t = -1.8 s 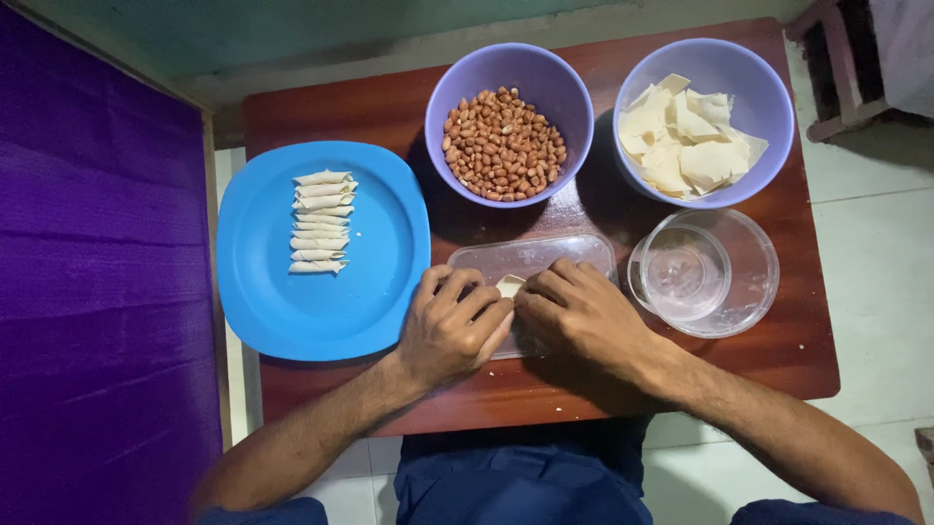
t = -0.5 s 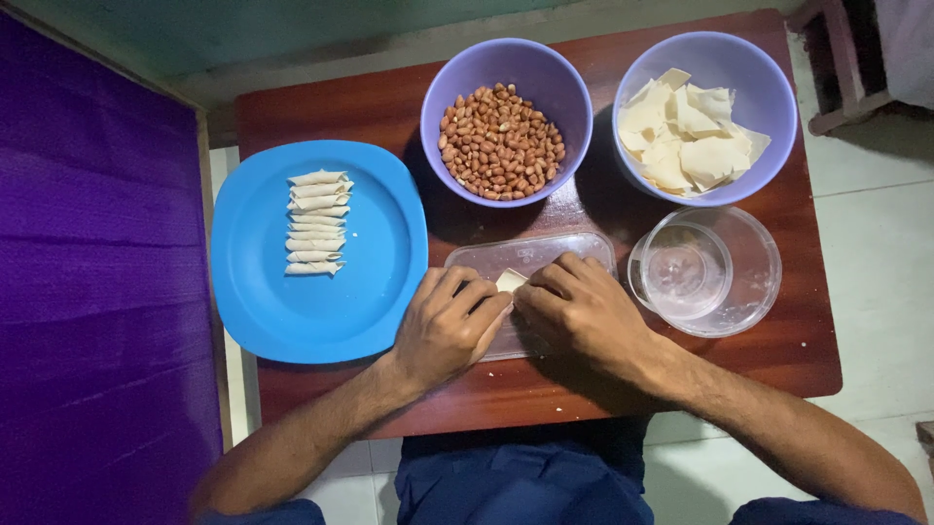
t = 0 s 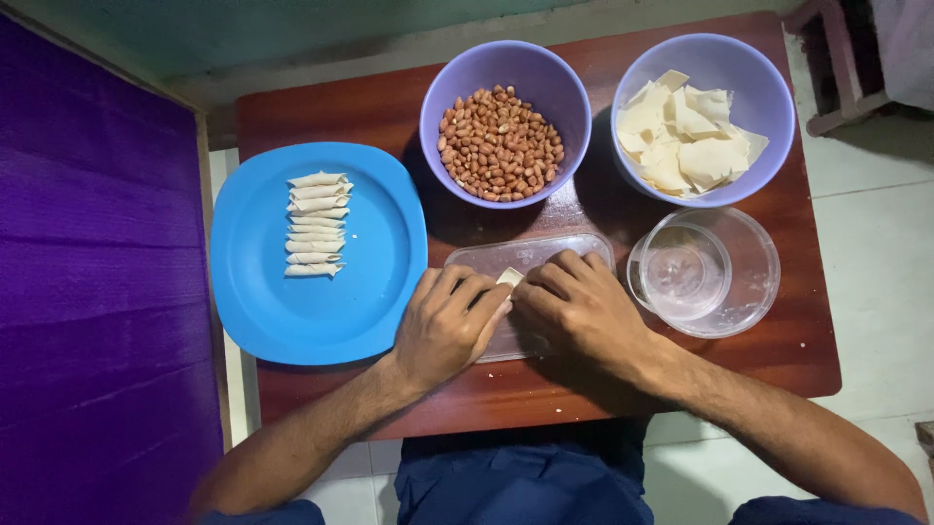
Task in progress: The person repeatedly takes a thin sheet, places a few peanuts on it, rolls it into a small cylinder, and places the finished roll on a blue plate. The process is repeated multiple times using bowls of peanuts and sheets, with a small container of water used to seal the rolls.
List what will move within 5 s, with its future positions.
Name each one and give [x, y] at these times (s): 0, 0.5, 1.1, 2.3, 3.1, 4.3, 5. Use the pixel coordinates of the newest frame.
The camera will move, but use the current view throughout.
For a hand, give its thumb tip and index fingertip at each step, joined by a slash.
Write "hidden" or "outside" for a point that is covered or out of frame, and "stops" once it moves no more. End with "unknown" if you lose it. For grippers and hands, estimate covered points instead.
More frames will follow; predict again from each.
thin pale pastry sheet roll: [509, 281] [510, 281] [508, 278] [508, 274] [510, 263] [500, 273] [522, 276]
left hand: [508, 299]/[508, 295] [505, 294]/[504, 292] [504, 290]/[504, 287] [504, 280]/[500, 276] [525, 303]/[522, 288] [497, 282]/[509, 274] [518, 285]/[529, 280]
right hand: [519, 310]/[509, 293] [521, 305]/[509, 288] [524, 294]/[515, 282] [527, 288]/[522, 284] [539, 276]/[535, 269] [625, 301]/[670, 261] [635, 308]/[650, 300]

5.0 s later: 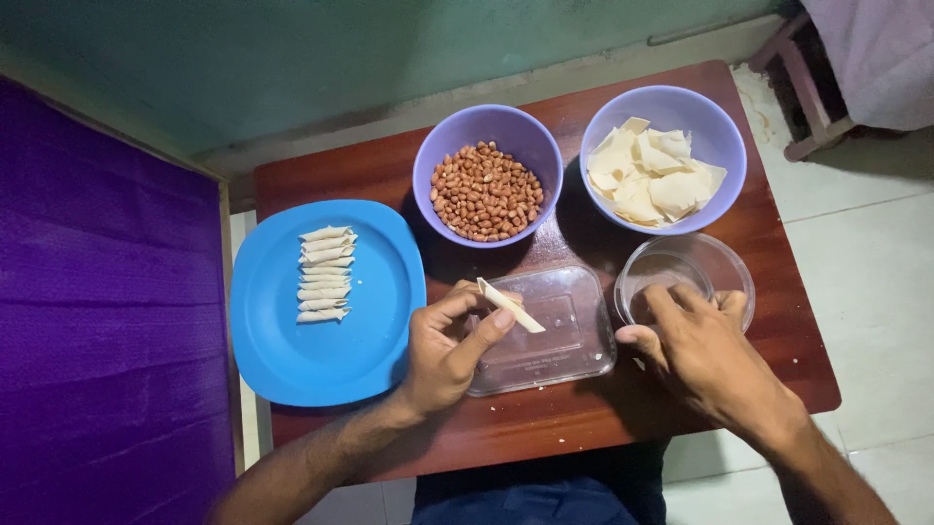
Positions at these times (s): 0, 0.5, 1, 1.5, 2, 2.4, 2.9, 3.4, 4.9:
thin pale pastry sheet roll: [511, 306] [521, 317] [519, 330] [523, 329] [515, 322] [505, 313] [505, 320] [499, 315] [480, 333]
left hand: [507, 315]/[518, 310] [521, 325]/[530, 321] [524, 340]/[530, 340] [524, 337]/[533, 338] [522, 334]/[524, 337] [518, 330]/[519, 331] [510, 332]/[518, 315] [511, 329]/[519, 321] [509, 350]/[507, 330]
right hand: [626, 333]/[641, 325] [610, 371]/[631, 353] [564, 367]/[574, 366] [572, 343]/[565, 324] [537, 370]/[532, 314] [543, 337]/[526, 311] [558, 347]/[536, 309] [519, 370]/[524, 324] [518, 355]/[527, 348]

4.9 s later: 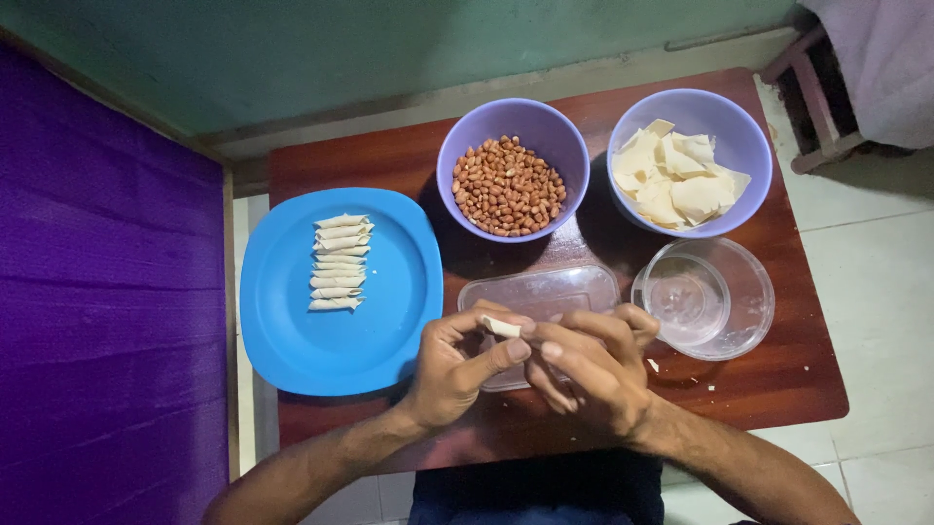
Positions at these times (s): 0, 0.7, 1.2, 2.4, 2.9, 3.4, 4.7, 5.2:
thin pale pastry sheet roll: [502, 327] [507, 335] [503, 340] [335, 344] [325, 323] [321, 315] [354, 295] [354, 295]
left hand: [531, 345]/[529, 325] [526, 353]/[504, 293] [518, 355]/[493, 303] [329, 349]/[320, 338] [308, 328]/[316, 325] [308, 315]/[307, 322] [374, 308]/[327, 334] [535, 243]/[548, 204]
right hand: [539, 350]/[550, 343] [557, 350]/[570, 356] [556, 384]/[547, 348] [360, 346]/[341, 323] [349, 320]/[336, 318] [340, 310]/[349, 314] [487, 357]/[472, 352] [748, 203]/[736, 171]

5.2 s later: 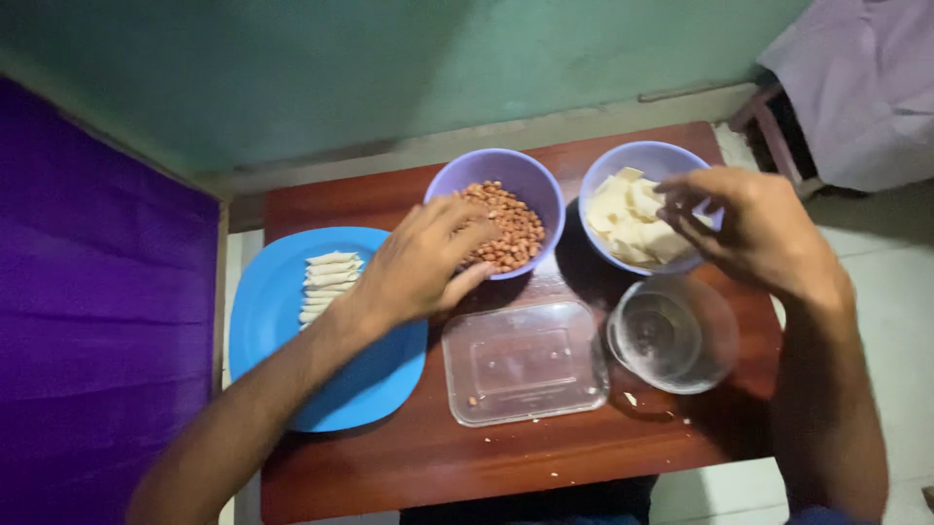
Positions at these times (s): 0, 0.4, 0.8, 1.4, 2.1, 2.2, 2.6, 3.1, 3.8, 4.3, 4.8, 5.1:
thin pale pastry sheet: hidden [634, 205] [614, 199] [634, 154] [618, 192] [616, 192] [635, 190] [644, 179] [623, 182] [612, 185] [608, 189] [612, 173]
left hand: [487, 270]/[495, 233] [496, 261]/[511, 198] [465, 234]/[499, 196] [462, 229]/[482, 211] [525, 204]/[518, 191] [531, 204]/[525, 191] [567, 205]/[563, 191] [633, 192]/[646, 139] [625, 193]/[610, 162] [609, 200]/[600, 179] [612, 225]/[617, 178] [608, 205]/[609, 155]
right hand: [673, 223]/[660, 195] [636, 232]/[620, 188] [609, 222]/[601, 174] [639, 169]/[625, 116] [624, 205]/[622, 183] [619, 217]/[615, 196] [633, 197]/[637, 179] [641, 168]/[640, 156] [632, 156]/[624, 154] [632, 180]/[625, 153] [625, 191]/[625, 155] [652, 142]/[648, 122]

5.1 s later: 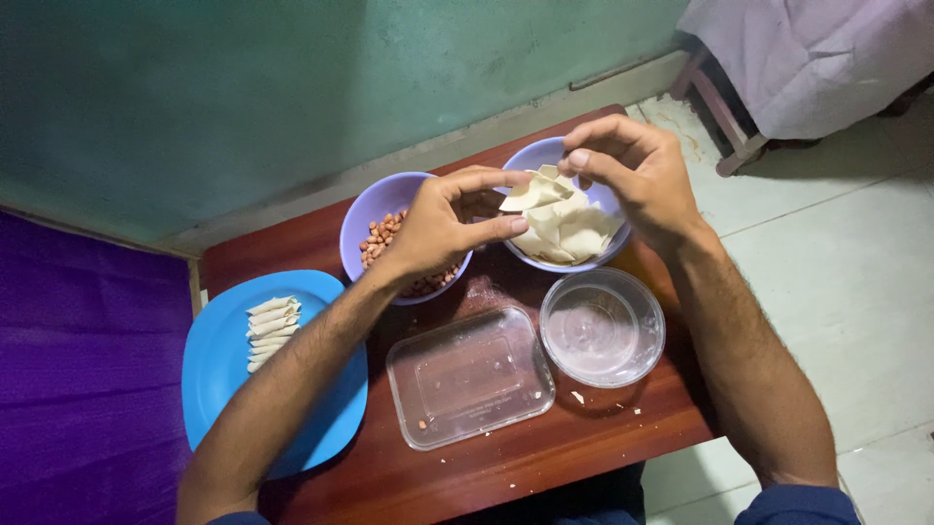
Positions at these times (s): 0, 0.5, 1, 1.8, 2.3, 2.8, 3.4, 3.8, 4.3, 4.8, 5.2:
thin pale pastry sheet: [531, 194] [524, 201] [514, 214] [517, 217] [520, 208] [504, 218] [476, 266] [459, 375] [469, 383] stops
left hand: [531, 227]/[528, 175] [517, 211]/[508, 193] [504, 216]/[495, 190] [504, 216]/[503, 198] [519, 224]/[519, 199] [496, 230]/[503, 216] [446, 274]/[457, 258] [426, 387]/[405, 406] [444, 390]/[432, 404] [408, 393]/[415, 414] [430, 388]/[430, 395]
right hand: [567, 158]/[564, 137] [528, 198]/[527, 181] [527, 208]/[520, 196] [535, 211]/[524, 198] [540, 199]/[531, 180] [525, 211]/[517, 195] [493, 265]/[481, 247] [486, 372]/[480, 362] [494, 363]/[489, 359] [491, 305]/[463, 292] [439, 233]/[412, 238]

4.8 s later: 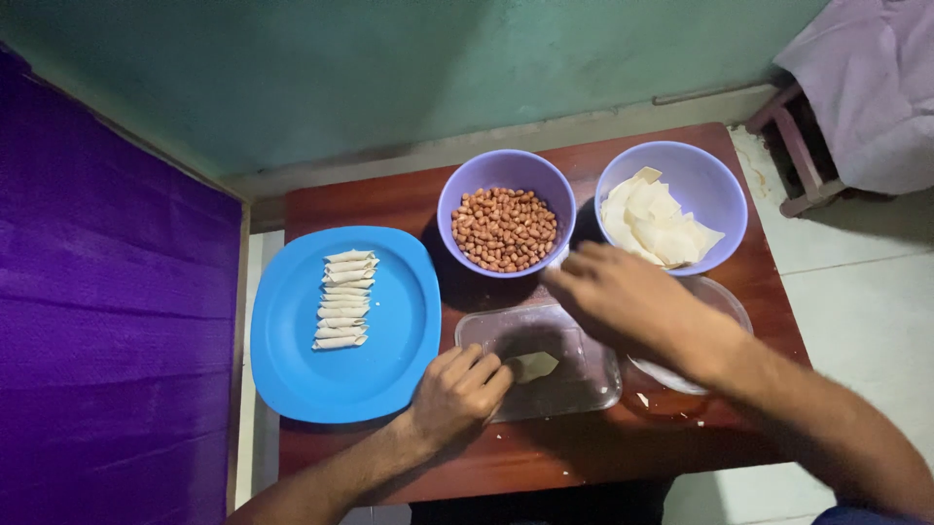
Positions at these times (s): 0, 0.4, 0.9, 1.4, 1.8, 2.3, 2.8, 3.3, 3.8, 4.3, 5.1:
left hand: [487, 364]/[491, 385] [515, 363]/[512, 369] [519, 374]/[495, 383] [486, 238]/[481, 217] [489, 226]/[497, 211] [494, 212]/[496, 209] [485, 229]/[490, 207] [454, 218]/[468, 202] [487, 246]/[495, 199] [481, 217]/[494, 204] [470, 221]/[479, 208]
right hand: [576, 295]/[549, 277] [529, 217]/[496, 217] [522, 214]/[531, 215] [514, 194]/[526, 191] [535, 208]/[548, 204] [527, 213]/[545, 211] [532, 218]/[537, 210] [502, 217]/[510, 201] [523, 196]/[527, 191] [535, 197]/[537, 192] [510, 252]/[508, 214]

